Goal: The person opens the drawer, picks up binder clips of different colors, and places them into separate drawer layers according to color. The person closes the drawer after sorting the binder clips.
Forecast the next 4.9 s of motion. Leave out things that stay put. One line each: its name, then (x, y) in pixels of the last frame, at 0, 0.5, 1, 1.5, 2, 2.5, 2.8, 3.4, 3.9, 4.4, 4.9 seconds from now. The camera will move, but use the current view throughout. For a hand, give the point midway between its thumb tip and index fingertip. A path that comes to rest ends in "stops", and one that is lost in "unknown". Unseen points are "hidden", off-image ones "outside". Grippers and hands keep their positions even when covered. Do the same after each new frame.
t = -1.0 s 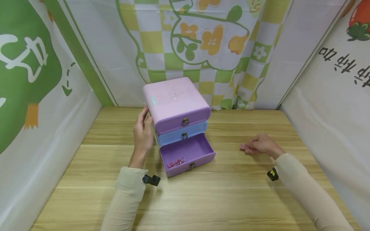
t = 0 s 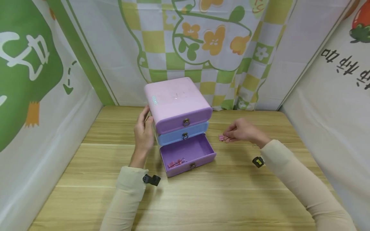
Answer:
small pink binder clip: (222, 138) (202, 144) (189, 155) (184, 161) stops
large pink binder clip: (262, 146) (262, 146) (262, 146) (262, 146) (262, 146) (262, 146) (262, 146) (262, 146) (261, 149) (247, 150) (224, 144)
right hand: (218, 135) (199, 141) (186, 151) (182, 157) (189, 152) (216, 136) (238, 135) (253, 145) (256, 146) (243, 145) (224, 139)

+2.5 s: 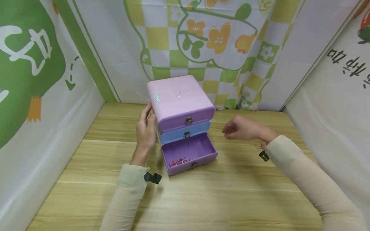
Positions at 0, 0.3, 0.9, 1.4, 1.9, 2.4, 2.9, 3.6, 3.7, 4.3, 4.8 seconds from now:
large pink binder clip: (264, 146) (264, 146) (264, 146) (264, 150) (250, 151) (227, 144) (204, 142) (190, 150) stops
right hand: (219, 136) (241, 135) (256, 145) (259, 146) (246, 145) (226, 139) (205, 137) (189, 145) (188, 146) (194, 142) (203, 153)

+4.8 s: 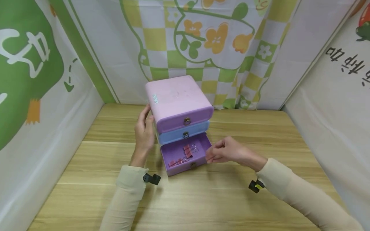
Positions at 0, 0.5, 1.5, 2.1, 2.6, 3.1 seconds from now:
purple bottom drawer: (188, 155) (188, 155) (188, 155) (187, 152) (185, 146) (184, 143)
right hand: (202, 153) (193, 168) (186, 172) (183, 162) (178, 150) (177, 146)

